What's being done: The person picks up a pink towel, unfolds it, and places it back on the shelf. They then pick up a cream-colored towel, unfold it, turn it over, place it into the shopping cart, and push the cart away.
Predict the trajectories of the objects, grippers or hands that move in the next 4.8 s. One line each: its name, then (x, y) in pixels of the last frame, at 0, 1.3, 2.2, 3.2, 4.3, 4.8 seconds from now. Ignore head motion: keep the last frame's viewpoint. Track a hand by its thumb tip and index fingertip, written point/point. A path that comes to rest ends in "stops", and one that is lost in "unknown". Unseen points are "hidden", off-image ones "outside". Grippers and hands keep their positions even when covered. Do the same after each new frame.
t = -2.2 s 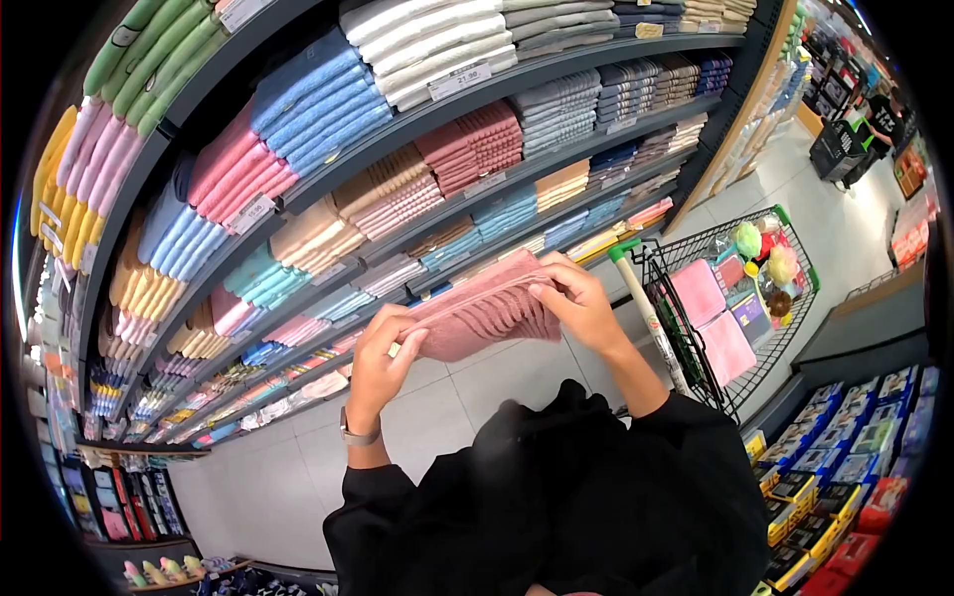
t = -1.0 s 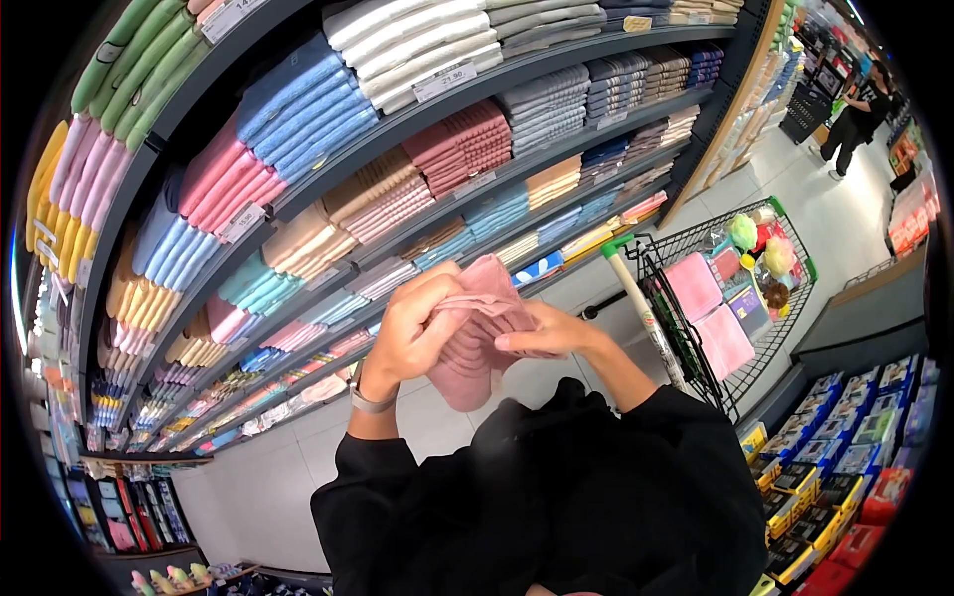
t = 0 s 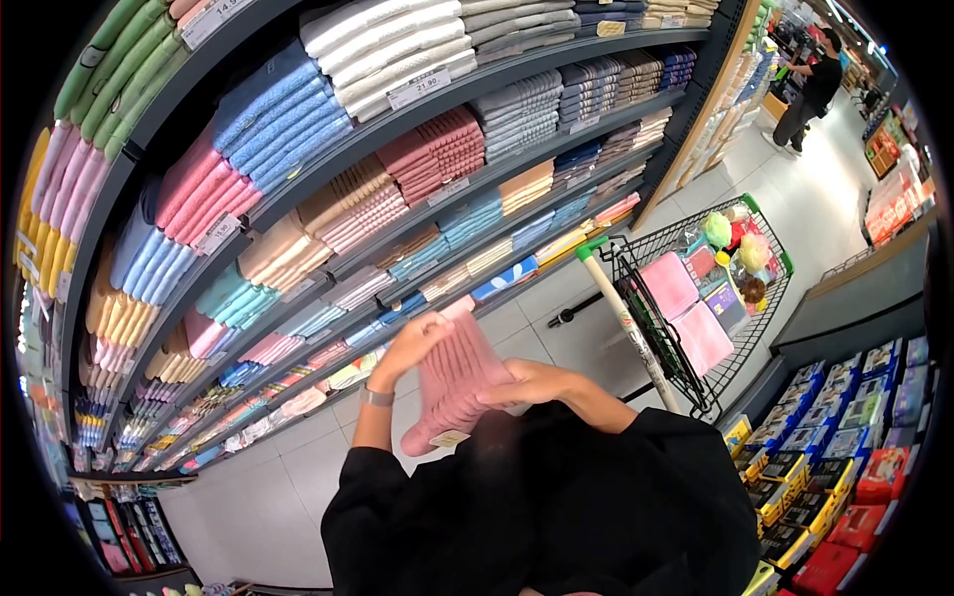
pink ribbed towel: (455, 380) (463, 327) (433, 338) (428, 346) (526, 340) (547, 376)
left hand: (450, 325)/(444, 337) (426, 354)/(426, 345) (341, 341)/(351, 326) (382, 366)/(355, 324) (545, 406)/(548, 383) (516, 353)/(507, 324)
right hand: (480, 399)/(482, 402) (508, 317)/(503, 311) (458, 310)/(463, 315) (452, 348)/(466, 338) (528, 344)/(503, 347) (536, 364)/(512, 363)

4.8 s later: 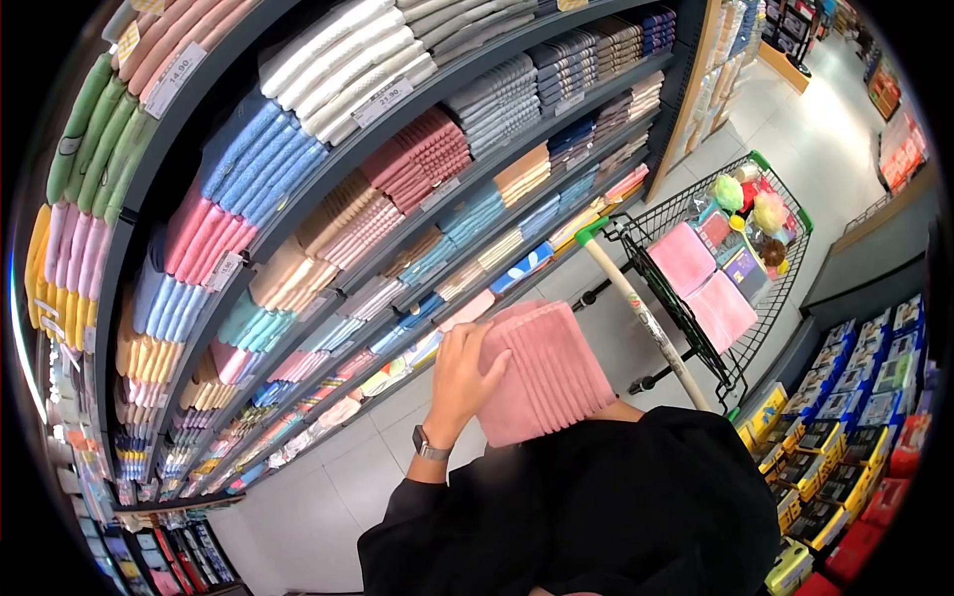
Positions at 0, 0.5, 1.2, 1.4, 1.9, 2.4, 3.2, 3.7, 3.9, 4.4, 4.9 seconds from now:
pink ribbed towel: (543, 372) (566, 352) (592, 328) (588, 334) (583, 336) (591, 329) (499, 243) (416, 165) (409, 162) stops
left hand: (504, 354)/(491, 326) (531, 329)/(522, 315) (565, 363)/(575, 354) (566, 367)/(575, 359) (563, 372)/(572, 360) (577, 363)/(585, 343) (458, 259)/(459, 250) (378, 161)/(377, 152) (351, 159)/(357, 154) (346, 161)/(348, 158) (352, 172)/(352, 170)
right hand: (533, 361)/(511, 361) (558, 363)/(537, 360) (637, 375)/(621, 362) (637, 375)/(620, 361) (631, 374)/(616, 359) (635, 365)/(619, 352) (536, 221)/(530, 201) (435, 126)/(433, 116) (417, 110)/(415, 107) (425, 111)/(427, 105) (435, 122)/(431, 108)

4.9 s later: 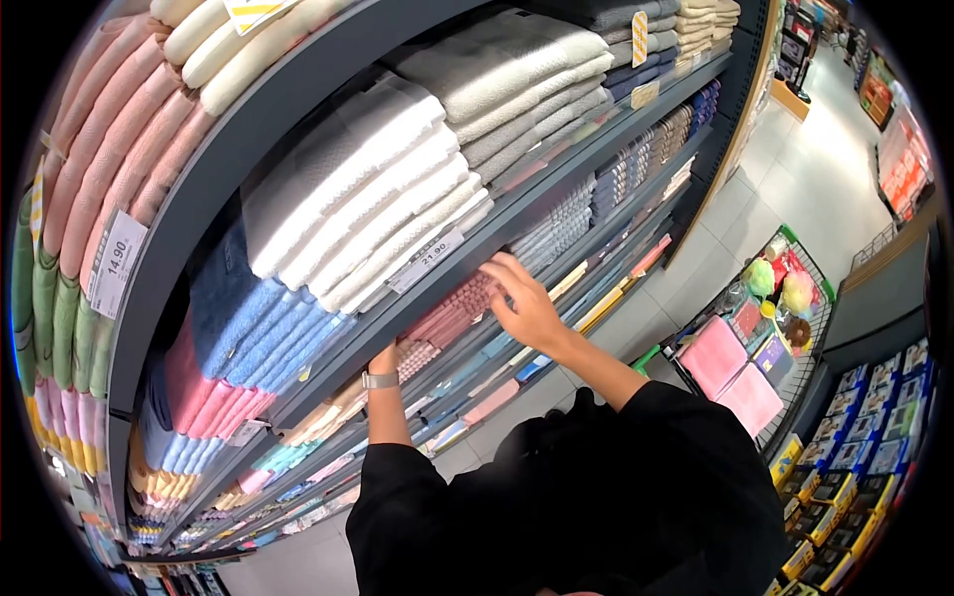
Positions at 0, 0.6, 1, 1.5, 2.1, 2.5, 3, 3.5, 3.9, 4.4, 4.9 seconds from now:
shopping cart with green trim: (745, 343) (745, 343) (745, 343) (747, 345) (748, 355) (746, 359) (739, 355) (737, 350) (730, 349) (730, 352) (730, 358)
left hand: (379, 311)/(378, 305) (375, 318)/(374, 312) (395, 327)/(397, 322) (517, 387)/(520, 373) (685, 410)/(683, 402) (693, 427)/(684, 430) (690, 436)/(680, 440) (686, 434)/(678, 439) (685, 440)/(678, 441) (690, 455)/(689, 449) (656, 507)/(662, 489)
right hand: (496, 293)/(488, 269) (553, 327)/(538, 309) (616, 361)/(604, 350) (654, 382)/(654, 364) (692, 454)/(702, 446) (700, 481)/(708, 474) (695, 485)/(702, 473) (692, 483)/(699, 472) (690, 483)/(694, 472) (691, 486)/(696, 481) (685, 480)/(692, 470)

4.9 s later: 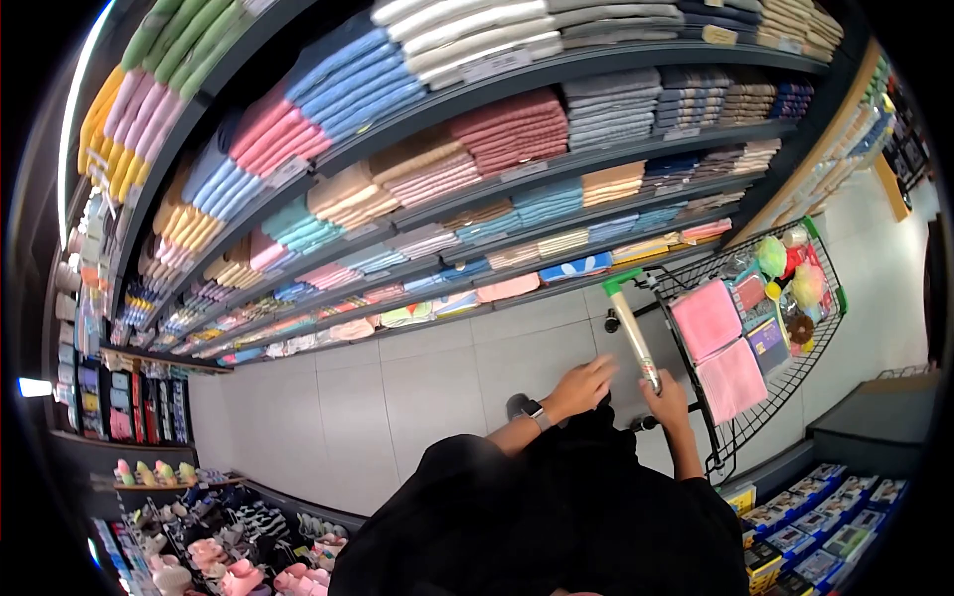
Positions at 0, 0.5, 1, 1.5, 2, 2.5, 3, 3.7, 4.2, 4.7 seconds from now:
shopping cart with green trim: (733, 337) (724, 343) (732, 338) (736, 340) (739, 334) (735, 331) (710, 336) (645, 392) (682, 369) (685, 332)
left hand: (606, 385)/(619, 367) (433, 443)/(433, 449) (423, 451)/(424, 456) (424, 449)/(421, 451) (417, 374)/(417, 376) (340, 220)/(328, 206) (324, 192)/(323, 184) (346, 203)/(346, 196) (333, 203)/(333, 188) (336, 190)/(331, 180)
right hand: (644, 383)/(655, 379) (634, 373)/(644, 375) (630, 376)/(645, 370) (631, 382)/(645, 379) (618, 334)/(634, 332) (599, 339)/(617, 342) (570, 348)/(586, 350) (533, 334)/(551, 336) (524, 330)/(540, 332) (529, 330)/(542, 328)

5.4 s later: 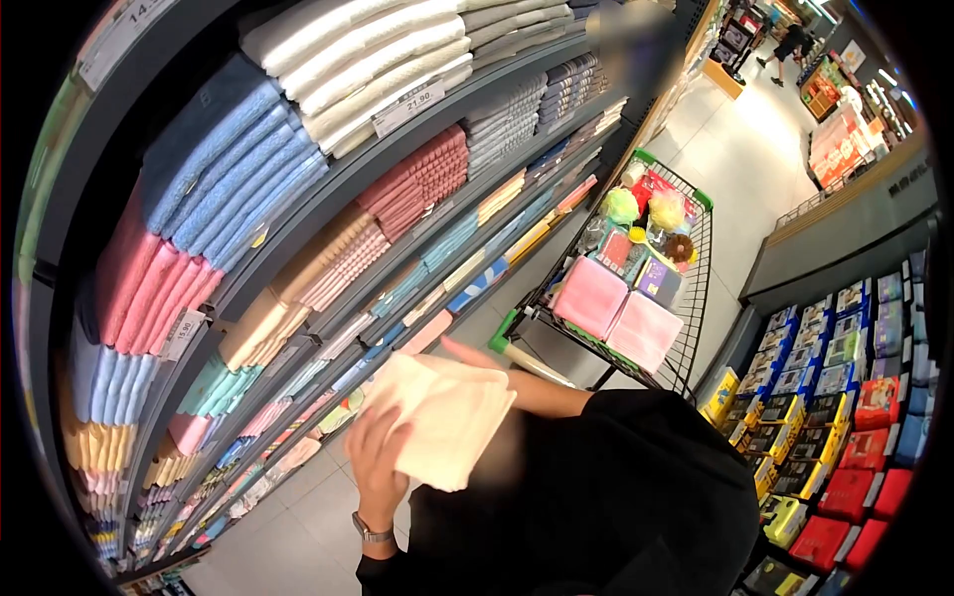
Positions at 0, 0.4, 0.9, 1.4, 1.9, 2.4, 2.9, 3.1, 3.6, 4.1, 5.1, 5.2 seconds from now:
cream towel: (440, 417) (442, 382) (506, 396) (594, 420) (585, 455) (537, 502) (488, 555) (473, 557) (462, 557) (480, 540) (584, 486) (579, 486)
left hand: (393, 446)/(397, 428) (379, 386)/(380, 363) (469, 418)/(460, 385) (564, 426)/(551, 405) (555, 472)/(546, 454) (537, 532)/(510, 515) (509, 574)/(486, 550) (485, 573)/(472, 549) (459, 573)/(459, 553) (419, 570)/(416, 551) (597, 521)/(582, 503) (601, 522)/(585, 502)
right hand: (440, 339)/(408, 365) (467, 390)/(455, 369) (540, 403)/(526, 374) (639, 421)/(617, 403) (621, 449)/(599, 437) (554, 514)/(541, 500) (504, 579)/(490, 554) (493, 588)/(478, 568) (481, 577)/(471, 562) (538, 538)/(527, 521) (619, 558)/(618, 512) (611, 555)/(612, 508)

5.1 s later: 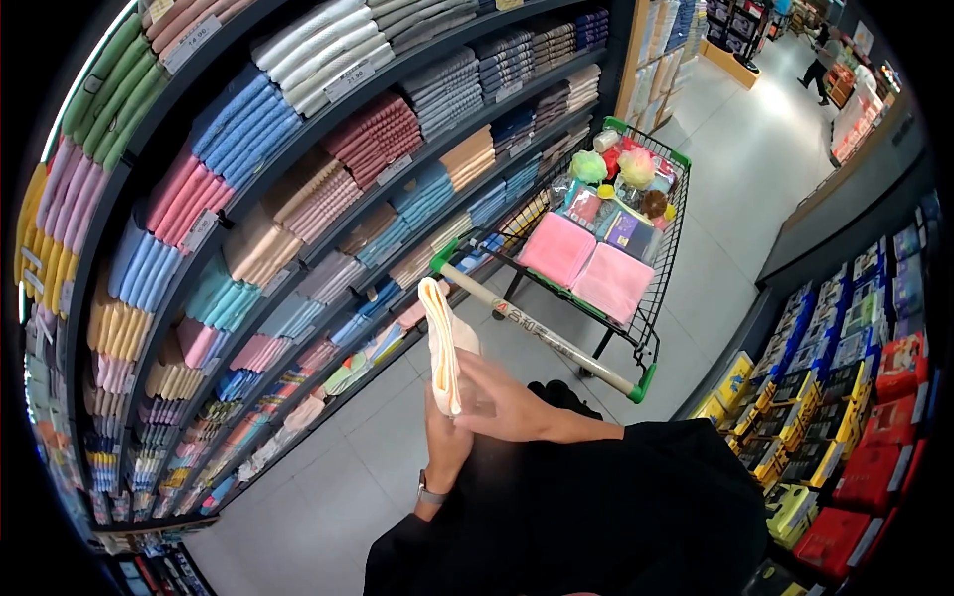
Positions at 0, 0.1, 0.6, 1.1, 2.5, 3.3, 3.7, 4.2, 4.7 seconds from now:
cream towel: (446, 343) (443, 345) (433, 362) (426, 368) (437, 391) (439, 389) (436, 387) (425, 386) (422, 386)
left hand: (469, 399)/(454, 373) (476, 405)/(460, 377) (470, 418)/(449, 383) (453, 414)/(446, 391) (454, 415)/(447, 394) (445, 411)/(439, 395) (352, 407)/(350, 397) (339, 399)/(341, 389) (356, 388)/(348, 378)
right hand: (461, 424)/(453, 354) (456, 421)/(452, 352) (447, 422)/(440, 364) (445, 416)/(437, 370) (454, 410)/(447, 388) (463, 401)/(452, 379) (510, 334)/(501, 321) (482, 371)/(472, 358) (470, 386)/(456, 376)

